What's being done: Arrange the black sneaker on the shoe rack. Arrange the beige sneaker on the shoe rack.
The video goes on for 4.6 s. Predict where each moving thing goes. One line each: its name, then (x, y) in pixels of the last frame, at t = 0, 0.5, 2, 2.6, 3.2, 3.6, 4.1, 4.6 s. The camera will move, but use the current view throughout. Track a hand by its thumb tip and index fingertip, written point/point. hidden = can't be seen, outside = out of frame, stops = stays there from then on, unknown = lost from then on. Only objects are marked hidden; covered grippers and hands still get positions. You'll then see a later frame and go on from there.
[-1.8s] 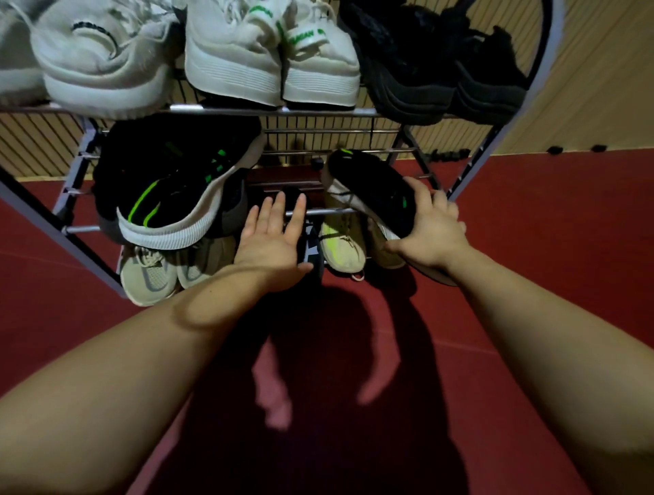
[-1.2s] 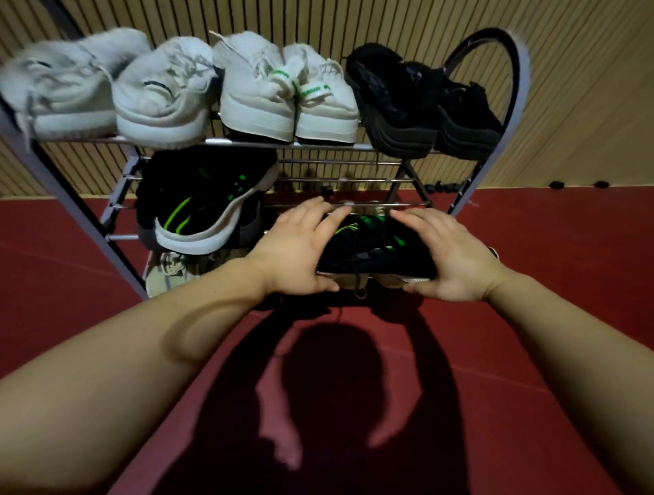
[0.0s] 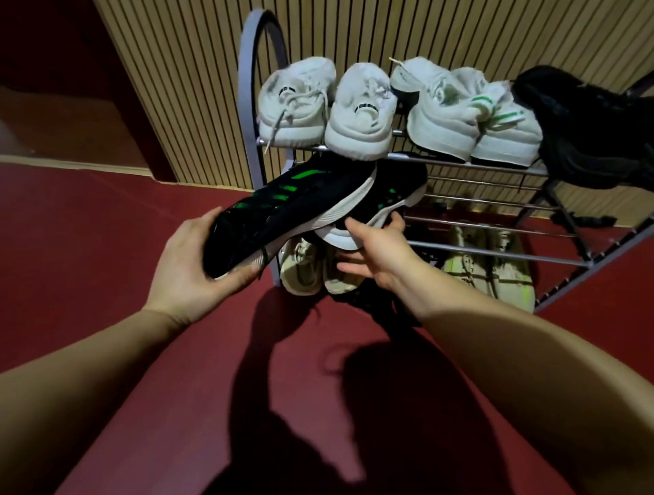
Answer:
black sneaker with green stripes: (291, 212) (347, 206) (467, 221) (468, 217) (466, 212) stops
black sneaker with green stripes: (376, 204) (456, 213) (531, 231) (520, 224) stops
beige sneaker with grey trim: (343, 274) (343, 274) (343, 274) (343, 274) (343, 274) (343, 269) (364, 278) (391, 308)
left hand: (257, 264)/(223, 207) (334, 256)/(294, 204) (492, 273)/(454, 216) (481, 265)/(452, 204) (345, 326)/(356, 276) (316, 318)/(297, 269) (323, 316)/(305, 268) (346, 327)/(354, 261)
right hand: (346, 223)/(387, 215) (466, 244)/(470, 212) (520, 274)/(545, 239) (513, 266)/(558, 231) (401, 317)/(379, 292) (342, 276)/(355, 277) (378, 294)/(382, 268) (438, 321)/(416, 298)

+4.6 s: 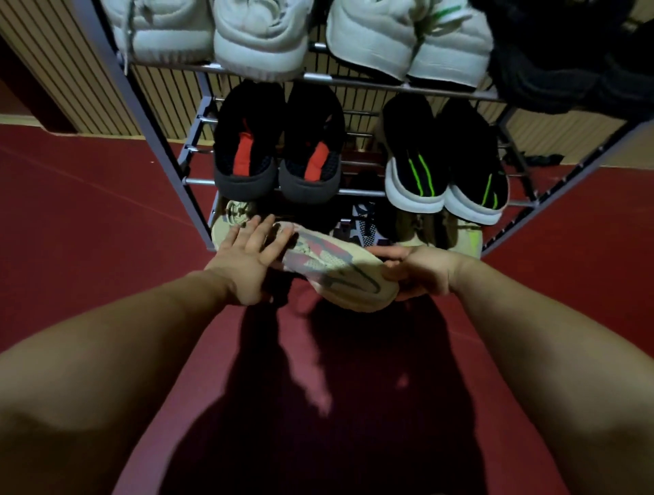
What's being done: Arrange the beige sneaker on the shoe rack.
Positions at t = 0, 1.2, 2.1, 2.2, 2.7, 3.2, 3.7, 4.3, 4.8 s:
beige sneaker with grey trim: (332, 267) (229, 314) (223, 321) (223, 321) (223, 321) (211, 320) (224, 325) (324, 331) (277, 324)
beige sneaker with grey trim: (233, 219) (233, 219) (298, 253) (301, 273) (251, 375) (225, 373) (247, 378) (367, 381) (352, 357)
left hand: (284, 292)/(289, 217) (232, 323)/(206, 276) (234, 293)/(220, 224) (234, 296)/(226, 222) (221, 309)/(218, 258) (148, 358)/(180, 297) (198, 365)/(203, 312) (317, 416)/(314, 329) (246, 391)/(257, 315)
right hand: (384, 276)/(361, 254) (241, 255)/(268, 237) (349, 286)/(334, 255) (362, 302)/(343, 270) (328, 348)/(291, 333) (241, 369)/(223, 312) (257, 327)/(231, 311) (349, 362)/(394, 333) (321, 365)/(362, 314)

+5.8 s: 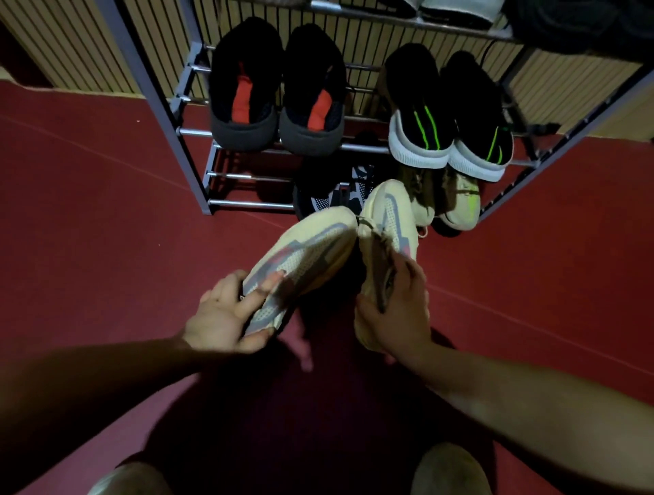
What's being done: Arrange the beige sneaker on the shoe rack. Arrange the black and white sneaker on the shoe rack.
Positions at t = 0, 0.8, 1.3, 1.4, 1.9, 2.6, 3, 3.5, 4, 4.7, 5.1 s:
beige sneaker with grey trim: (298, 260) (241, 192) (246, 202) (244, 199) (229, 180) (225, 174) (228, 179) stops
beige sneaker with grey trim: (388, 255) (289, 183) (279, 183) (277, 180) (254, 171) (258, 177) (270, 180) stops
black and white patterned sneaker: (360, 184) (360, 184) (360, 184) (360, 184) (360, 184) (360, 184) (354, 188) (372, 196) (366, 193) (379, 227) (369, 291)
left hand: (271, 331)/(278, 274) (268, 237)/(242, 194) (250, 241)/(242, 202) (242, 234)/(236, 198) (226, 212)/(227, 175) (241, 212)/(238, 169) (285, 207)/(290, 180) (294, 228)/(293, 185) (294, 237)/(295, 190) (313, 254)/(328, 202) (325, 269)/(334, 216)
right hand: (357, 294)/(395, 252) (277, 230)/(299, 183) (273, 232)/(298, 182) (270, 226)/(298, 178) (243, 200)/(276, 169) (243, 213)/(267, 175) (337, 202)/(373, 181) (368, 231)/(391, 213) (338, 230)/(388, 197) (377, 285)/(409, 227) (405, 354)/(400, 272)

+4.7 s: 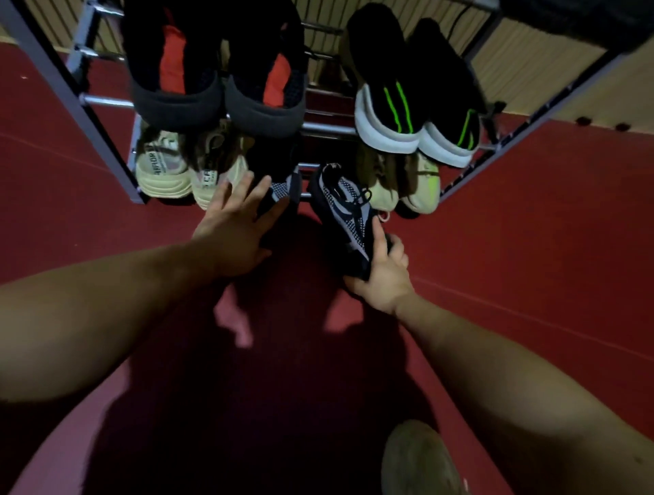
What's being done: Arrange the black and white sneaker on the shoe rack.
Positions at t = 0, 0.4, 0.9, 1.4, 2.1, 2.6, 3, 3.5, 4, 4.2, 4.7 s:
black and white patterned sneaker: (345, 216) (338, 285) (239, 297) (269, 283) (258, 255) (262, 249) (252, 252) stops
black and white patterned sneaker: (278, 179) (278, 179) (278, 179) (274, 178) (335, 185) (316, 181) (287, 175) (299, 177) (274, 179) (276, 175) (341, 194)
left hand: (273, 247)/(288, 189) (289, 266)/(296, 204) (197, 256)/(183, 193) (257, 342)/(277, 270) (254, 299)/(253, 233) (259, 297)/(255, 235) (254, 299)/(248, 235) (252, 303)/(245, 233) (254, 304)/(243, 235) (255, 302)/(245, 236) (252, 308)/(244, 239)
right hand: (344, 278)/(376, 214) (376, 347)/(368, 263) (294, 280)/(262, 221) (270, 199)/(309, 187) (368, 213)/(366, 194) (322, 193)/(318, 197) (273, 196)/(303, 182) (293, 219)/(315, 195) (286, 192)/(300, 166) (284, 177)/(294, 159) (358, 213)/(358, 195)

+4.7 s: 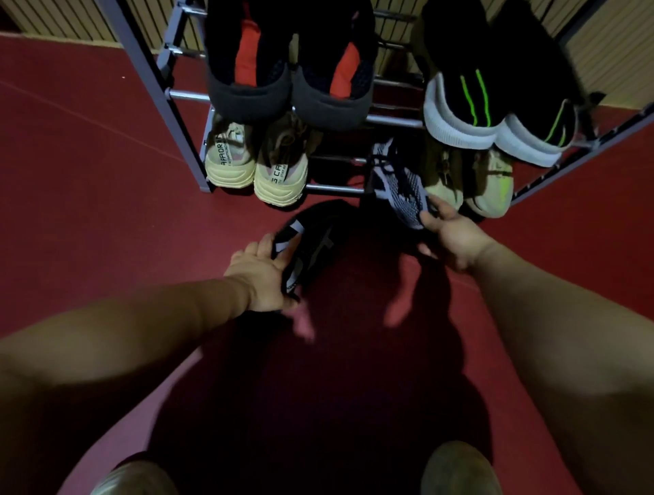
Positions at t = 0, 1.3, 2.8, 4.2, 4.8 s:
black and white patterned sneaker: (310, 245) (298, 248) (309, 256) (347, 165) (358, 160)
black and white patterned sneaker: (401, 192) (341, 305) (383, 288) (399, 171) (390, 163)
left hand: (300, 301)/(298, 232) (302, 275)/(288, 227) (321, 332)/(308, 249) (360, 208)/(357, 160) (361, 207)/(355, 164)
right hand: (417, 213)/(418, 193) (375, 308)/(327, 292) (356, 307)/(358, 285) (381, 219)/(414, 167) (370, 191)/(408, 148)

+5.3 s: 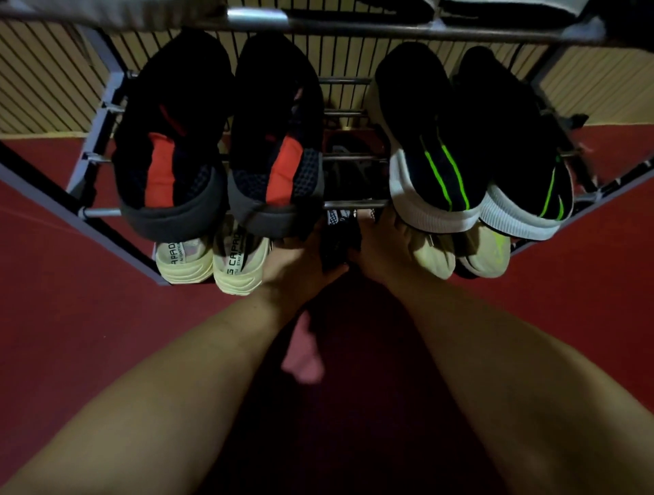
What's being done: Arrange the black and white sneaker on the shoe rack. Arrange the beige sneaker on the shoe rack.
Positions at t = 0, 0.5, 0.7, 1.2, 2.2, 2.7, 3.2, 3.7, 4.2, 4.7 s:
black and white patterned sneaker: (363, 219) (368, 230) (366, 228) (365, 226) (375, 236) stops
beige sneaker with neon yellow stripe: (434, 255) (434, 255) (434, 255) (434, 255) (450, 239) (468, 254) (457, 339) (455, 338) (484, 456) (485, 439)
left hand: (346, 261)/(327, 203) (345, 314)/(316, 281) (346, 278)/(324, 251) (346, 303)/(323, 274) (367, 275)/(356, 216) (366, 278)/(352, 214) (372, 327)/(376, 262) (339, 323)/(334, 260) (381, 333)/(383, 277) (376, 321)/(372, 266)
right hand: (347, 238)/(361, 207) (352, 257)/(384, 209) (353, 250)/(371, 206) (352, 240)/(374, 207) (437, 241)/(439, 231) (460, 256)/(465, 239) (481, 383)/(522, 342) (420, 326)/(469, 267) (470, 365)/(464, 315) (450, 252)/(506, 226)

